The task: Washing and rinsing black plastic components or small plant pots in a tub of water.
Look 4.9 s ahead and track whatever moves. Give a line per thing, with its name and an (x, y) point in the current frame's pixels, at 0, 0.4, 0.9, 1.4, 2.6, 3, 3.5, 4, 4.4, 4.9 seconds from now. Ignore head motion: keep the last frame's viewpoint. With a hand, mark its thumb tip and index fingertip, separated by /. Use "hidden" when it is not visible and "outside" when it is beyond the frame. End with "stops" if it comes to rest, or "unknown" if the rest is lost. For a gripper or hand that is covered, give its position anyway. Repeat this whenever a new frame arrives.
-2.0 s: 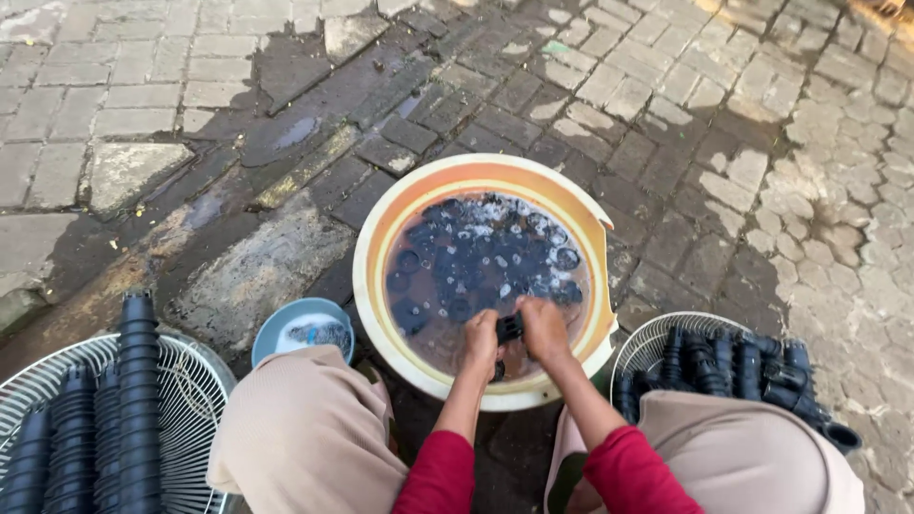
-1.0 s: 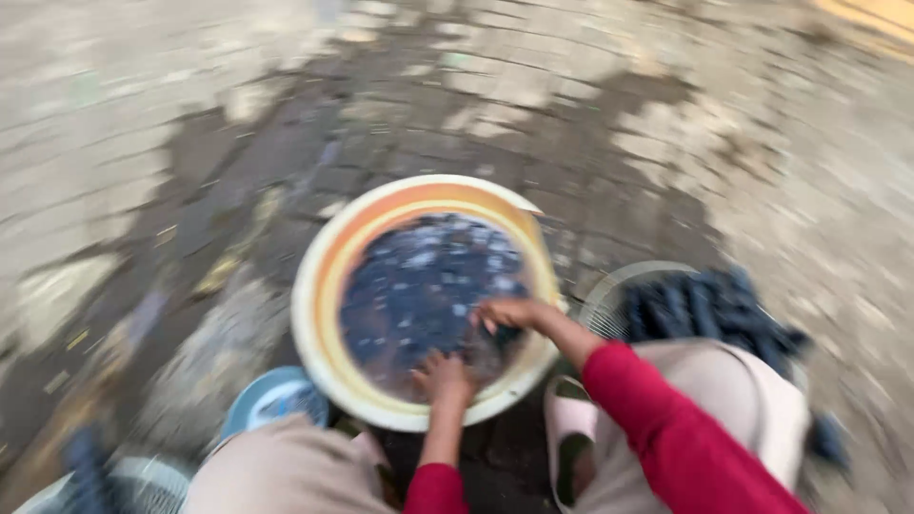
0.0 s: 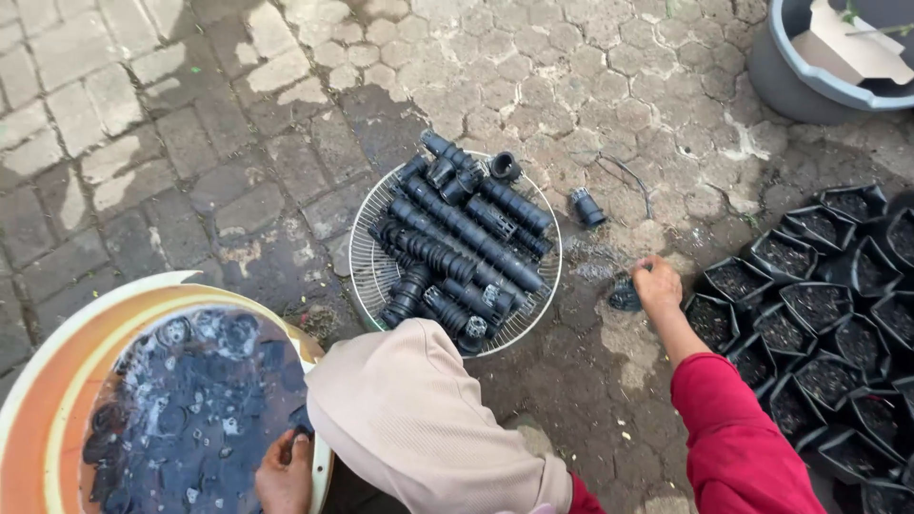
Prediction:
dark green scouring pad: (555, 229) (596, 228) (533, 176) (247, 454) (264, 449) (268, 461) (257, 424) (262, 452) (234, 439) (282, 416)
short stack of black pots: (587, 208) (585, 197) (477, 144) (194, 485) (266, 488) (279, 484) (272, 475) (271, 488) (232, 512) (251, 505)
left hand: (301, 436)/(291, 431) (297, 444)/(287, 442) (290, 430)/(283, 420) (171, 510)/(201, 459) (232, 492)/(266, 474) (243, 489)/(274, 472) (240, 486)/(274, 469) (231, 498)/(257, 477) (253, 506)/(255, 494) (279, 500)/(250, 503)
right hand: (632, 266)/(644, 259) (597, 204)/(594, 202) (520, 142)/(502, 139) (210, 477)/(187, 474) (221, 452)/(234, 438) (237, 464)/(235, 466) (242, 419)/(234, 428) (233, 456)/(242, 458) (203, 418)/(196, 429) (243, 414)/(257, 423)

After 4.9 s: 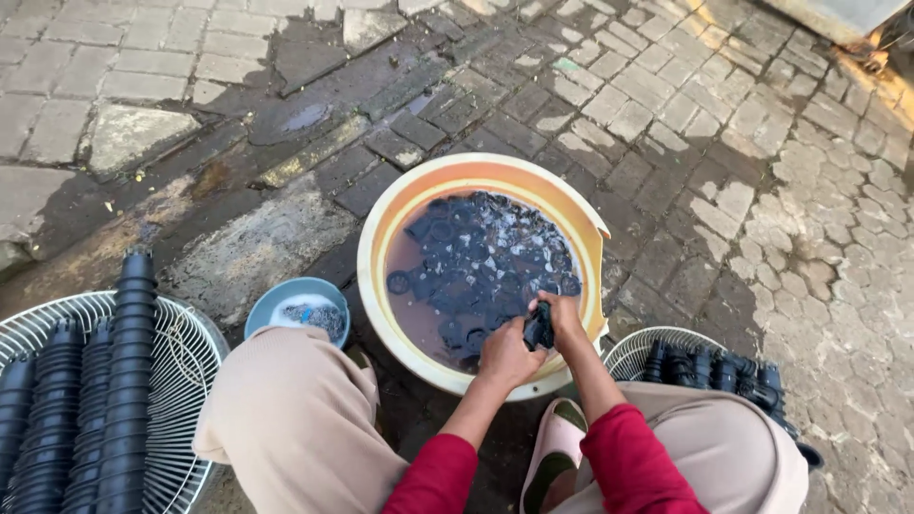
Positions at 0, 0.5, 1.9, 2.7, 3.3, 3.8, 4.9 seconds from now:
dark green scouring pad: (544, 321) (533, 301) (569, 301) (567, 305) (566, 308) (567, 314) (562, 327)
left hand: (545, 351)/(526, 329) (527, 315)/(530, 316) (537, 337)/(526, 329) (529, 343)/(514, 330) (534, 346)/(522, 318) (544, 340)/(533, 313) (538, 339)/(521, 320)
right hand: (538, 293)/(533, 305) (554, 268)/(535, 267) (580, 276)/(568, 271) (520, 302)/(512, 301) (577, 275)/(553, 288) (573, 279)/(557, 290) (570, 296)/(553, 310)

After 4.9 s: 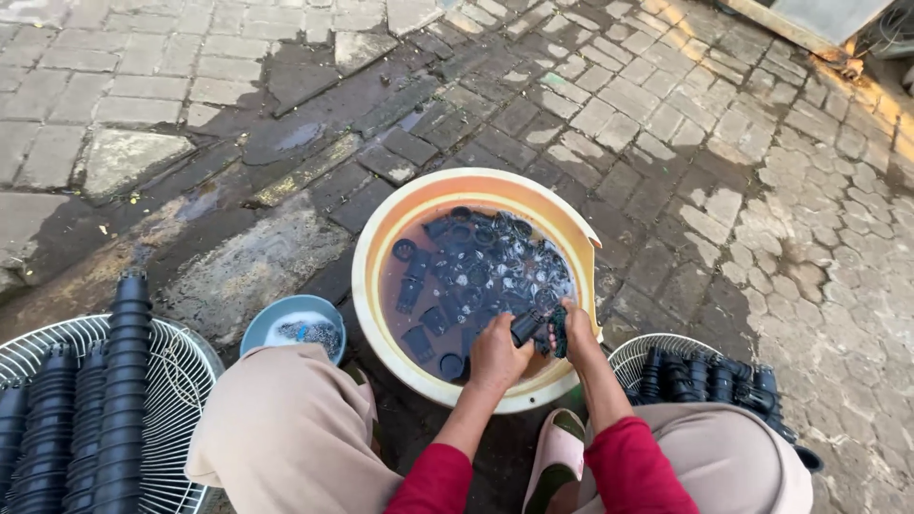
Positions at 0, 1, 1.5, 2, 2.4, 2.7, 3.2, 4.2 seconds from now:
dark green scouring pad: (558, 331) (550, 337) (573, 325) (533, 305) (532, 326) (511, 313) (506, 320) (510, 299)
short stack of black pots: (526, 327) (527, 330) (490, 313) (507, 330) (496, 315) (491, 316) (487, 314) (494, 311)
left hand: (532, 342)/(514, 324) (524, 316)/(523, 328) (486, 295)/(492, 296) (501, 304)/(485, 299) (478, 299)/(465, 304) (483, 299)/(471, 303) (478, 297)/(463, 303) (485, 295)/(487, 297)
right hand: (565, 300)/(548, 315) (540, 300)/(528, 304) (585, 283)/(567, 281) (521, 301)/(524, 297) (537, 306)/(528, 295) (505, 318)/(515, 297) (523, 322)/(507, 295) (520, 324)/(514, 288)

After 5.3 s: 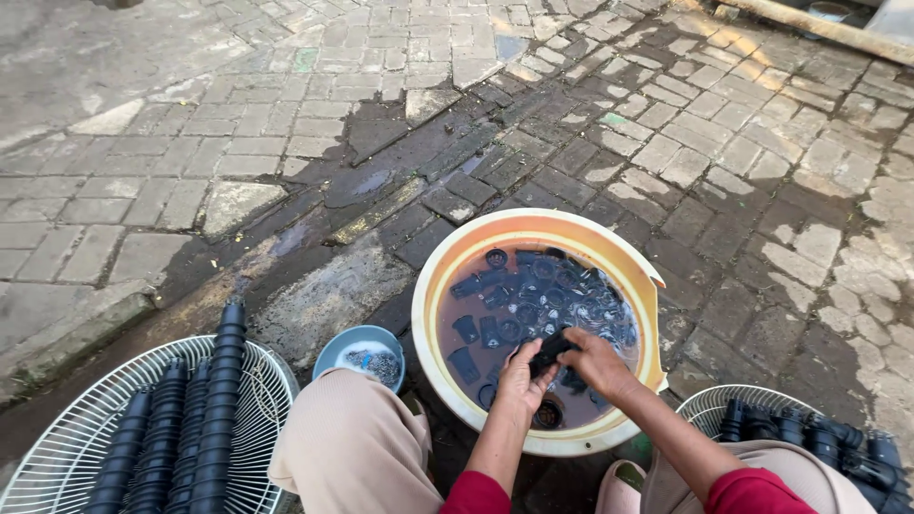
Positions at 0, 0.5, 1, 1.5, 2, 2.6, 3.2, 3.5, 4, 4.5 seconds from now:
dark green scouring pad: (561, 346) (572, 364) hidden hidden hidden hidden (597, 351) (614, 350) (616, 355) hidden
short stack of black pots: (544, 358) (553, 344) (524, 365) (542, 388) (536, 379) (532, 380) (504, 333) (510, 298) (510, 298) hidden
left hand: (537, 339)/(535, 339) (514, 329)/(506, 342) (510, 344)/(515, 350) (518, 355)/(528, 368) (519, 346)/(521, 355) (510, 346)/(521, 356) (485, 320)/(485, 322) (538, 345)/(529, 336) (567, 398)/(558, 391) (554, 350)/(562, 364)
right hand: (563, 356)/(561, 336) (570, 339)/(570, 332) (542, 383)/(532, 370) (557, 414)/(550, 402) (557, 406)/(544, 391) (561, 402)/(544, 391) (613, 353)/(587, 337) (633, 334)/(616, 329) (628, 340)/(613, 335) (580, 347)/(577, 341)

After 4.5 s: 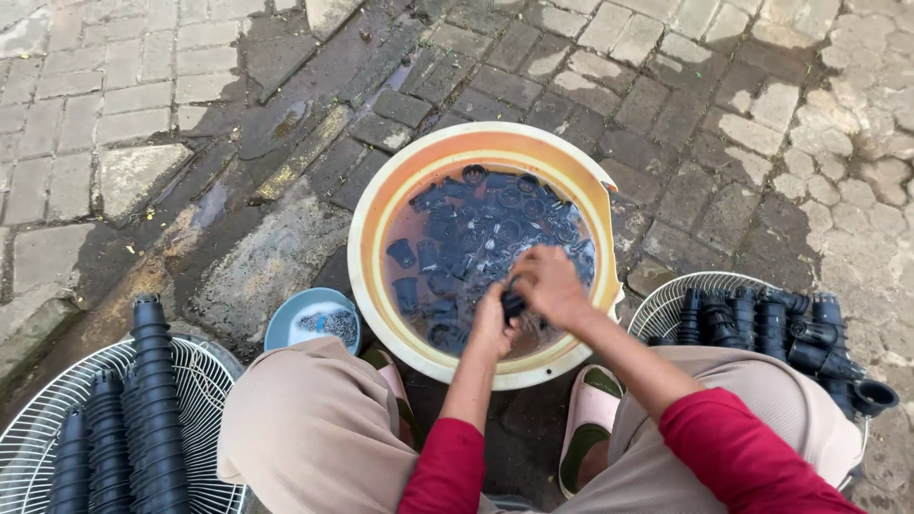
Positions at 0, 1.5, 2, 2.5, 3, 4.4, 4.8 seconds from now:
dark green scouring pad: hidden hidden hidden hidden (543, 300) (777, 439) (767, 439)
left hand: (500, 281)/(510, 294) (505, 333)/(497, 312) (507, 324)/(504, 318) (489, 285)/(502, 286) (494, 277)/(491, 271) (515, 335)/(506, 322) (515, 338)/(506, 325)
right hand: (521, 279)/(518, 272) (518, 348)/(520, 346) (525, 338)/(530, 333) (504, 292)/(499, 293) (557, 271)/(535, 272) (782, 405)/(780, 404) (736, 385)/(768, 387)

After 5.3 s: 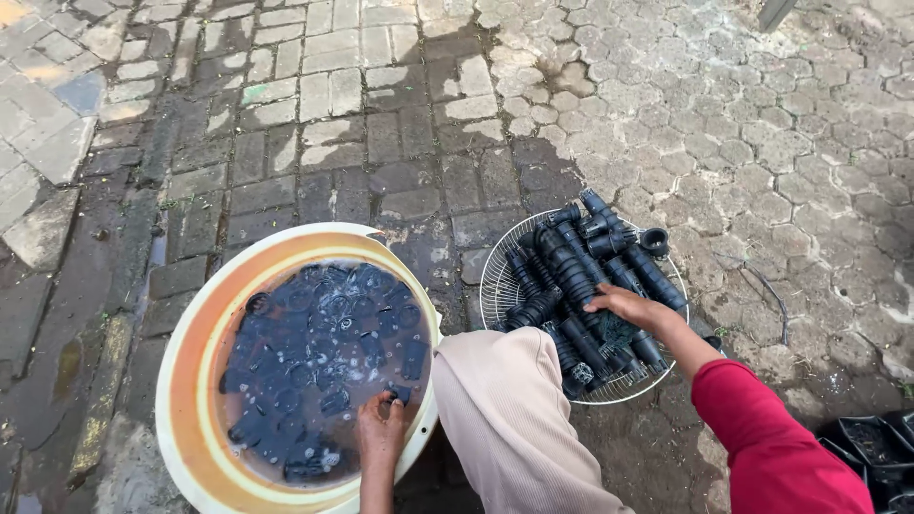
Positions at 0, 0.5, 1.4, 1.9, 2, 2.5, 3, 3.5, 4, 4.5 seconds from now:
dark green scouring pad: (614, 326) (622, 332) (507, 300) (434, 358) stops
long ribbed stack of black pots: (570, 271) (579, 265) (373, 400) (389, 391) (385, 383) (358, 365) (356, 361) (368, 384) (359, 370) (352, 376)
left hand: (397, 403)/(386, 397) (395, 403)/(384, 395) (315, 387)/(323, 380) (370, 384)/(349, 386) (371, 383)/(351, 386) (344, 383)/(333, 380) (343, 374)/(330, 380) (362, 391)/(340, 397) (324, 380)/(337, 384) (318, 385)/(336, 382)
right hand: (586, 309)/(600, 285) (596, 307)/(601, 277) (480, 281)/(484, 274) (356, 378)/(354, 368) (346, 372)/(346, 368) (344, 355)/(347, 356) (346, 332)/(343, 338) (343, 372)/(345, 363) (332, 371)/(338, 344) (348, 341)/(334, 323)

